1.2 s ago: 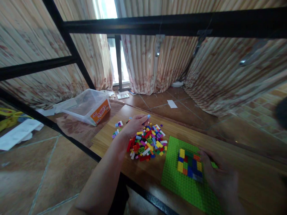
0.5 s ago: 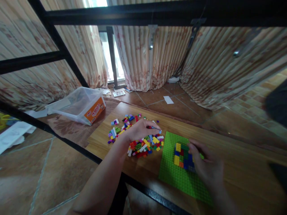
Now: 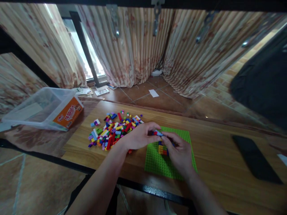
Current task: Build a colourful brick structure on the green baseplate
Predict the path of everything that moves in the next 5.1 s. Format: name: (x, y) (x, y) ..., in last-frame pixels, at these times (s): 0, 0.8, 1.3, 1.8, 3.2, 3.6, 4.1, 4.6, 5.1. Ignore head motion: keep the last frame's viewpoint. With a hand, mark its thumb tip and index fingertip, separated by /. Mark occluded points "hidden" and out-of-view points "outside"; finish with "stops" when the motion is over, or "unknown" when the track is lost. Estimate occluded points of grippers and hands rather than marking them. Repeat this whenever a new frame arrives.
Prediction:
long light blue brick: (159, 134) (160, 135) (139, 141) (137, 144) stops
left hand: (162, 139)/(163, 133) (142, 125)/(142, 129) (126, 129)/(131, 127) (111, 128)/(116, 125) (116, 127)/(122, 123) (92, 118)/(96, 114) (102, 129)/(103, 124) (107, 129)/(108, 127) (113, 127)/(112, 126)
right hand: (162, 138)/(159, 135) (164, 137)/(163, 134) (143, 145)/(142, 145) (137, 145)/(139, 144) (140, 147)/(140, 146) stops

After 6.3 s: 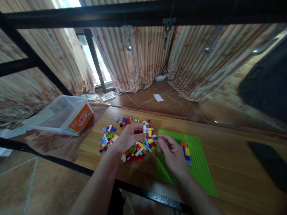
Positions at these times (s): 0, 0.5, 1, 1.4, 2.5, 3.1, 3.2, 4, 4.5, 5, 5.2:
white brick: (145, 129) (167, 145) (164, 144) (136, 124) (150, 131) (198, 139) (199, 141) (190, 144) (189, 148) stops
left hand: (147, 137)/(147, 133) (176, 148)/(169, 148) (170, 144)/(166, 145) (141, 124)/(139, 124) (152, 128)/(153, 127) (171, 143)/(172, 140) (173, 144)/(174, 143) (168, 145)/(171, 145) (166, 146)/(168, 147) stops
right hand: (160, 140)/(156, 138) (169, 137)/(165, 141) (169, 135)/(166, 140) (171, 137)/(168, 135) (155, 131)/(154, 128) (196, 140)/(195, 140) (199, 142)/(198, 143) (193, 146)/(188, 145) (191, 147)/(187, 145) stops

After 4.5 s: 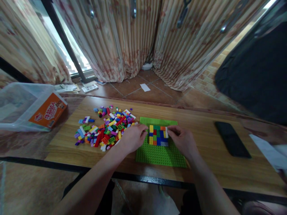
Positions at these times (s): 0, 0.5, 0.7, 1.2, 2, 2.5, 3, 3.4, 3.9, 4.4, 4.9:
green baseplate with brick structure: (160, 142) (160, 142) (160, 142) (160, 142) (173, 141) (168, 141) (163, 138) stops
long light blue brick: (128, 140) (128, 140) (128, 140) (128, 140) (128, 140) (128, 140) (128, 140) (130, 140) (137, 135) (146, 131) (133, 120)
white brick: (167, 132) (167, 132) (167, 132) (167, 133) (175, 126) (171, 127) (167, 127) (162, 127) stops
left hand: (145, 132)/(148, 133) (145, 132)/(147, 134) (146, 133)/(147, 134) (146, 133)/(148, 135) (142, 128)/(145, 129) (134, 120)/(137, 120) (122, 114)/(127, 113) (126, 115)/(130, 115) (130, 117)/(133, 118) (145, 129)/(147, 126) (132, 116)/(134, 113)
right hand: (168, 130)/(165, 130) (167, 131)/(165, 129) (167, 131)/(165, 129) (170, 127)/(167, 126) (175, 127)/(173, 121) (167, 127)/(163, 121) (148, 134)/(145, 130) (131, 142)/(128, 140) (142, 139)/(136, 136) (150, 132)/(146, 129) (148, 133)/(144, 130)

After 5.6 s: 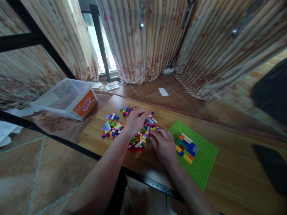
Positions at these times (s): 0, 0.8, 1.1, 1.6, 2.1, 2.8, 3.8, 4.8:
long light blue brick: (157, 130) (154, 138) (155, 141) (156, 141) (152, 143) stops
small red brick: hidden (168, 129) (169, 132) (168, 131) (168, 130) (175, 130) (191, 143) (186, 138)
left hand: (150, 113)/(152, 115) (170, 130)/(162, 136) (170, 132)/(162, 138) (171, 134)/(163, 140) (162, 138)/(157, 140) (164, 137)/(161, 139) (163, 136)/(161, 138) (163, 136)/(163, 137)
right hand: (152, 137)/(149, 132) (168, 133)/(168, 129) (167, 135)/(165, 128) (166, 134)/(163, 129) (170, 131)/(164, 130) (179, 129)/(172, 131) (189, 138)/(185, 138) (186, 135)/(184, 137)

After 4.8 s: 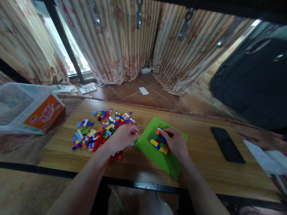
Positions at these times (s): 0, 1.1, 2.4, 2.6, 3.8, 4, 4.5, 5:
long light blue brick: (132, 144) (151, 135) (169, 137) (168, 137) (161, 142) (160, 143) (160, 141) (161, 138)
left hand: (139, 136)/(140, 136) (152, 135)/(151, 131) (156, 145)/(157, 129) (154, 146)/(157, 129) (150, 144)/(158, 131) stops
right hand: (161, 130)/(160, 132) (153, 137)/(150, 135) (174, 139)/(172, 138) (173, 139)/(171, 138) (165, 145)/(161, 142) (164, 146)/(159, 145) (164, 145)/(160, 143) (164, 143)/(161, 140)

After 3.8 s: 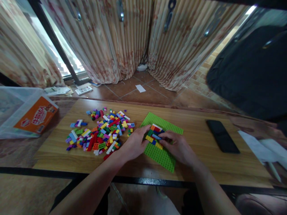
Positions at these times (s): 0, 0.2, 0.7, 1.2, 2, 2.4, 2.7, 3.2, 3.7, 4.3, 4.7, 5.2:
left hand: (145, 140)/(152, 127) (146, 141)/(153, 127) (146, 141)/(153, 127) (147, 141)/(153, 127) (147, 140)/(154, 134) (149, 141)/(155, 138) (150, 140)/(155, 139) (150, 141)/(153, 140) (147, 141)/(155, 136) (106, 112)/(107, 104) (89, 108)/(89, 101) (99, 117)/(103, 117)
right hand: (160, 140)/(156, 138) (158, 142)/(154, 140) (159, 141)/(155, 139) (159, 138)/(156, 136) (158, 142)/(154, 141) (158, 142)/(154, 141) (158, 142)/(154, 141) (156, 143)/(156, 142) (158, 143)/(159, 142) (154, 133)/(153, 134) (121, 151)/(116, 149) (123, 145)/(117, 144)

